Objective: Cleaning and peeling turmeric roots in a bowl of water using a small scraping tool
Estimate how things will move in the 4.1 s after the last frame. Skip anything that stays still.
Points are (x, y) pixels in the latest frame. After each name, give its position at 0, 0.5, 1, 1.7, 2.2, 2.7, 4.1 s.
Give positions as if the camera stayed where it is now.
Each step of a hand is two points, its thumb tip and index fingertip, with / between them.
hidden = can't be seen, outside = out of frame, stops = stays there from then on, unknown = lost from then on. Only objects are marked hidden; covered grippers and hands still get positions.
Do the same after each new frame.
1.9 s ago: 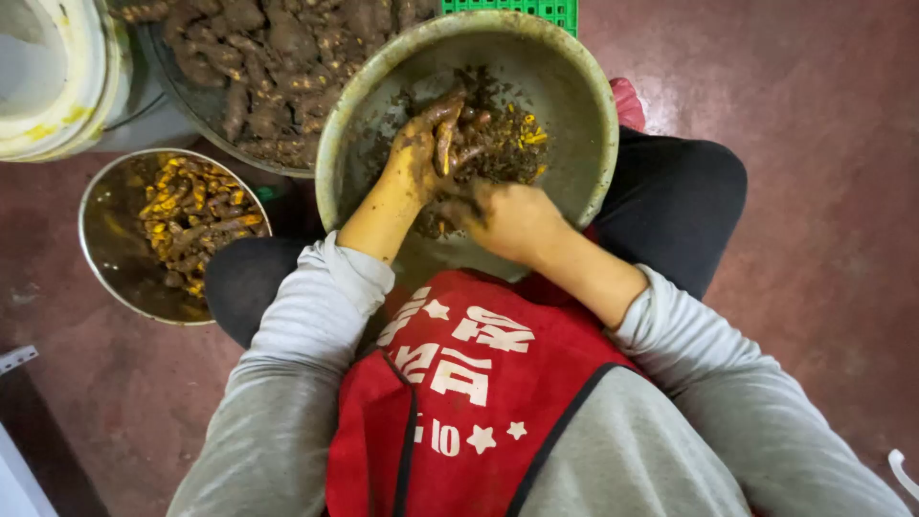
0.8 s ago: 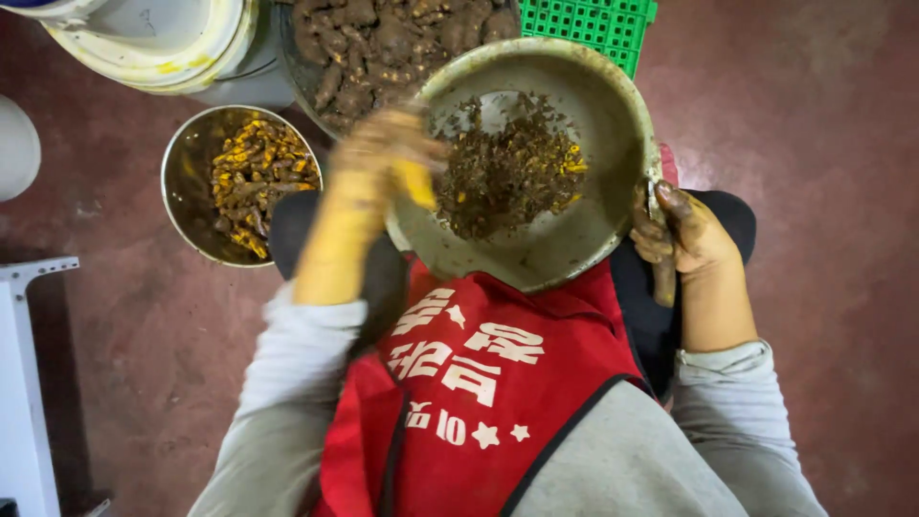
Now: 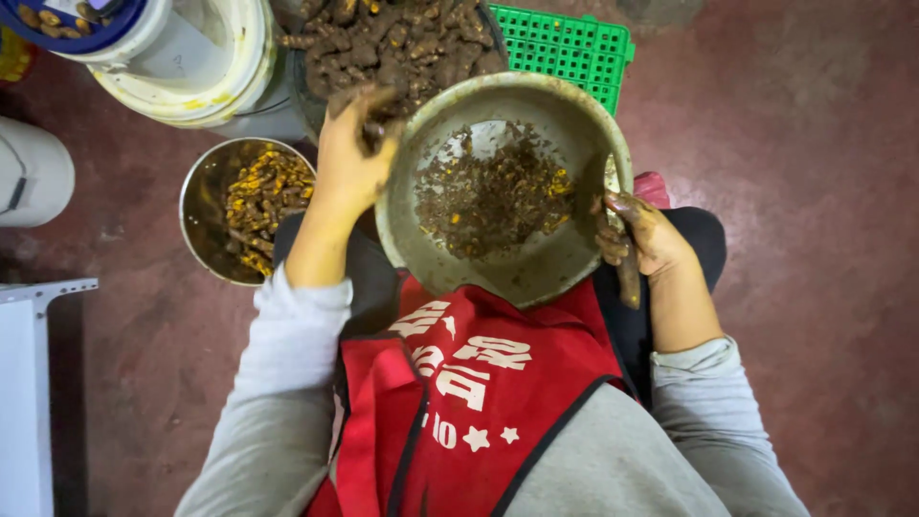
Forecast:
small knife with a brown handle: (620, 230) (611, 228) (602, 227) (572, 226) (506, 213) (527, 206) (521, 230)
branched turmeric root: hidden hidden hidden (483, 168) (500, 176) (506, 189) (504, 183)
left hand: (394, 133)/(392, 89) (421, 74)/(416, 40) (418, 60)/(413, 33) (471, 147)/(510, 142) (489, 153)/(520, 158) (478, 141)/(512, 155) (484, 151)/(515, 146)
right hand: (608, 198)/(596, 210) (595, 201)/(586, 215) (581, 194)/(576, 201) (555, 206)/(550, 213) (500, 227)/(515, 221) (521, 217)/(532, 221) (504, 246)/(518, 240)

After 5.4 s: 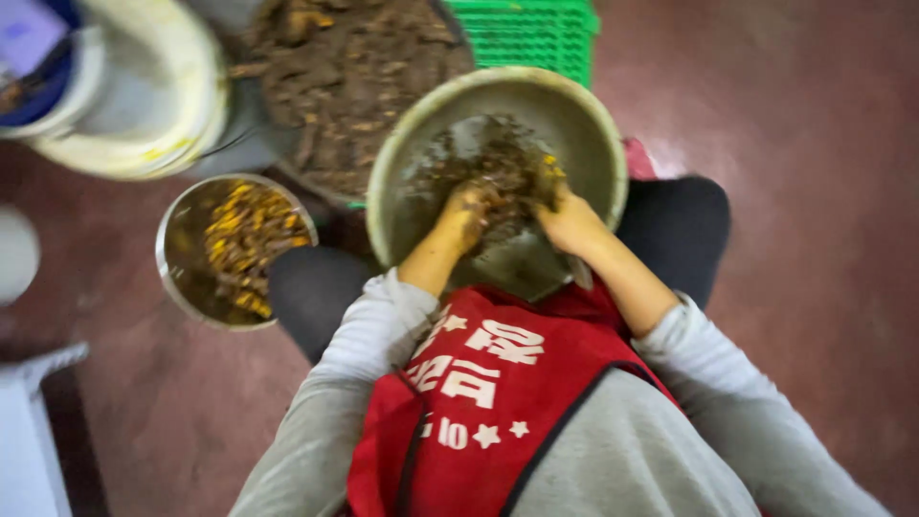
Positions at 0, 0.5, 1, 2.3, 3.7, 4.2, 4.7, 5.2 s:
small knife with a brown handle: (557, 223) (518, 220) (531, 221) (569, 129) (558, 134) (559, 126) (566, 135) (568, 130)
branched turmeric root: (485, 204) (482, 227) (483, 215) (544, 126) (524, 102) (509, 103) (527, 119) (529, 113)
left hand: (506, 197)/(513, 195) (496, 235)/(495, 218) (494, 228)/(490, 204) (548, 140)/(557, 81) (515, 119)/(523, 74) (519, 113)/(520, 81) (510, 117)/(516, 92) (510, 106)/(493, 93)
right hand: (523, 206)/(540, 193) (508, 251)/(504, 221) (518, 233)/(515, 222) (529, 171)/(540, 124) (547, 155)/(553, 133) (522, 172)/(538, 121) (529, 164)/(547, 133) (537, 138)/(550, 125)

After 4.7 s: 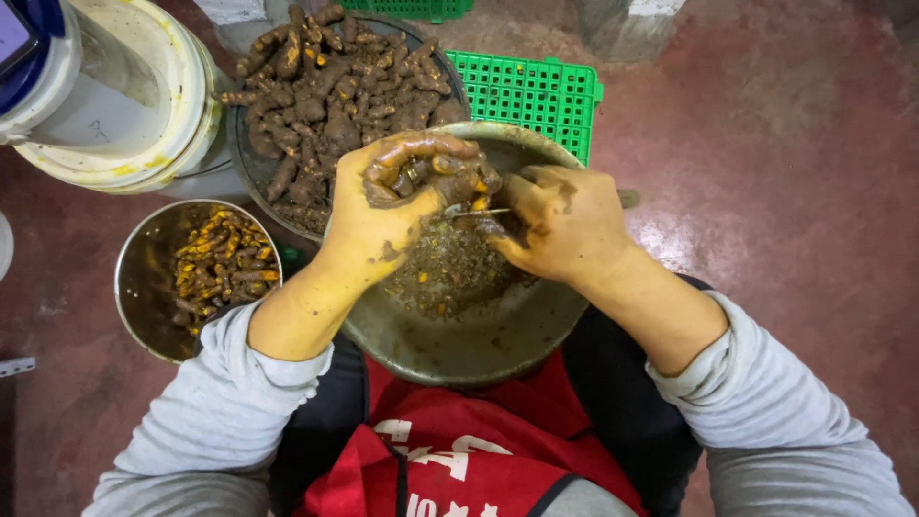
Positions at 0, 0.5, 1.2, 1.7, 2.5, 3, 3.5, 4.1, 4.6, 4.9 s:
small knife with a brown handle: (534, 207) (535, 202) (534, 191) (527, 183) (508, 209) (510, 205) (516, 193) (514, 186) (511, 202) (511, 206)
branched turmeric root: (477, 187) (482, 180) (467, 174) (464, 189) (463, 182) (460, 174) (458, 173) (454, 188) stops
left hand: (458, 182)/(465, 156) (461, 170)/(442, 154) (470, 175)/(455, 153) (467, 166)/(483, 158) (470, 149)/(479, 151) (457, 141)/(467, 142) (448, 135)/(459, 142) (462, 134)/(480, 154) (468, 137)/(475, 148) (470, 138)/(476, 145)
right hand: (492, 233)/(513, 202) (501, 207)/(516, 194) (506, 210)/(508, 173) (460, 249)/(493, 148) (470, 230)/(483, 198) (475, 213)/(485, 180) (471, 207)/(487, 177) (466, 221)/(487, 157) (477, 227)/(489, 178) (476, 235)/(489, 197)

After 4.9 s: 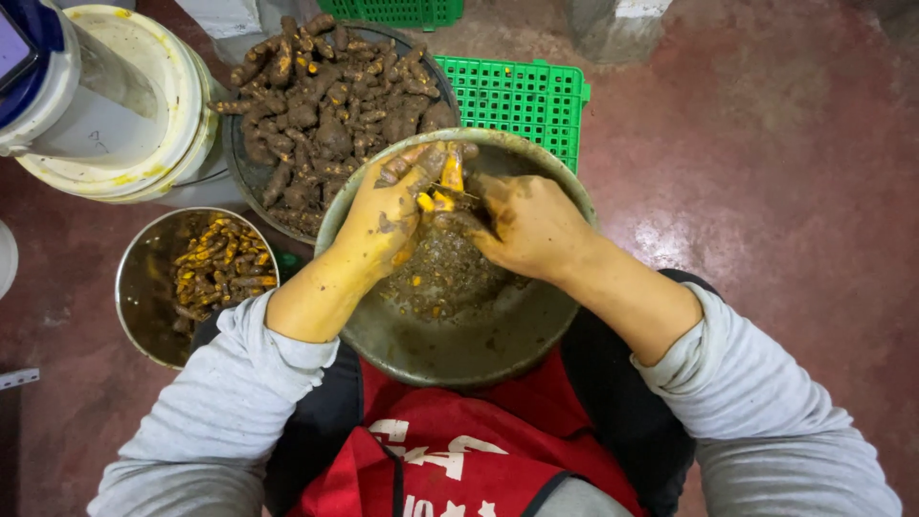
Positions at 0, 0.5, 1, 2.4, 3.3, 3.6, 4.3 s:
small knife with a brown handle: (500, 205) (500, 201) (500, 194) (509, 194) (522, 187) (513, 211) (514, 201)
branched turmeric root: (445, 182) (441, 177) (446, 180) (443, 203) (452, 172) (456, 181) (458, 189)
left hand: (456, 139)/(463, 146) (430, 137)/(445, 146) (445, 147)/(456, 149) (457, 178)/(454, 170) (450, 155)/(464, 162) (465, 170)/(469, 180) (474, 157)/(480, 176)
right hand: (465, 235)/(478, 197) (461, 211)/(464, 186) (428, 205)/(442, 167) (470, 225)/(480, 175) (471, 219)/(491, 175) (484, 236)/(489, 191) (479, 242)/(483, 177)

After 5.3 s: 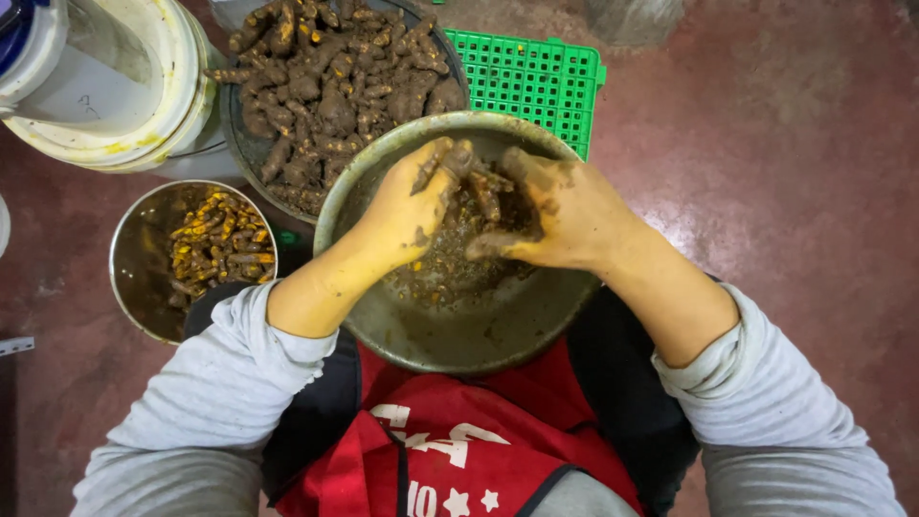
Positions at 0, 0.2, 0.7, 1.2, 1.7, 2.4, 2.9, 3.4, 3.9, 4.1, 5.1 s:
small knife with a brown handle: (528, 187) (525, 196) (519, 205) (536, 168) (539, 180) (536, 178) (535, 189) (540, 191) (535, 189) (539, 189) (547, 198)
branched turmeric root: (478, 181) (474, 172) (473, 173) (466, 164) (475, 188) (476, 189) (476, 195) (478, 193) (482, 182) (485, 178) (490, 206)
left hand: (467, 147)/(470, 163) (476, 138)/(488, 160) (488, 142)/(488, 173) (463, 121)/(475, 156) (487, 152)/(489, 187) (479, 151)/(484, 167) (477, 153)/(482, 179) (467, 146)/(467, 184) (466, 155)/(471, 181) (470, 150)/(487, 165) (472, 203)/(459, 220)
right hand: (474, 239)/(496, 170) (508, 220)/(508, 174) (498, 230)/(502, 195) (507, 175)/(511, 158) (507, 218)/(508, 163) (483, 243)/(505, 168) (493, 250)/(501, 180) (490, 233)/(505, 179) (498, 228)/(508, 183) (501, 216)/(513, 179) (512, 241)/(516, 190)

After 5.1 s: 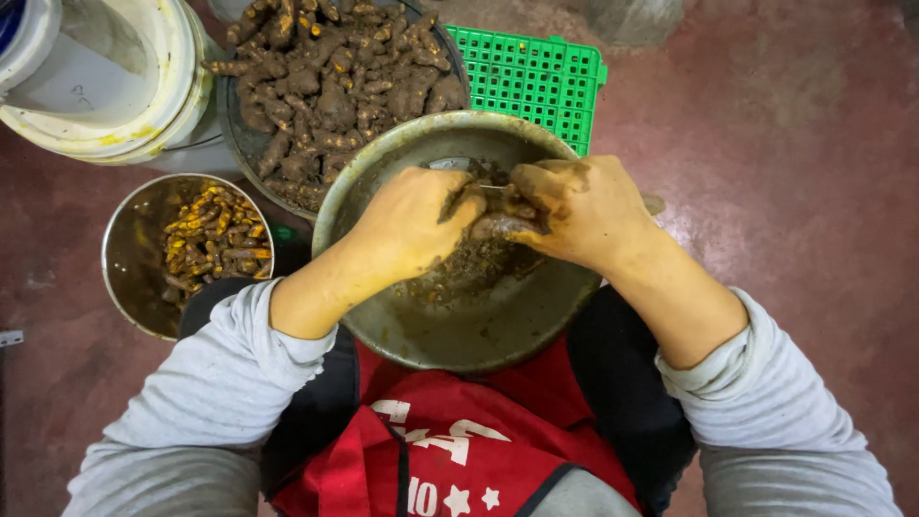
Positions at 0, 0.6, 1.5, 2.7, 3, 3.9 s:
small knife with a brown handle: (549, 194) (546, 196) (547, 197) (543, 212) (545, 201) (527, 220)
branched turmeric root: (492, 201) (501, 204) (498, 202) (411, 243) (350, 212) (243, 209)
left hand: (474, 198)/(461, 215) (485, 207)/(474, 204) (479, 201)/(464, 210) (400, 258)/(389, 244) (332, 208)/(333, 208) (271, 209)/(241, 193)
right hand: (513, 237)/(518, 186) (498, 226)/(528, 194) (510, 246)/(515, 186) (530, 242)/(548, 218) (524, 239)/(555, 213) (498, 255)/(508, 240)

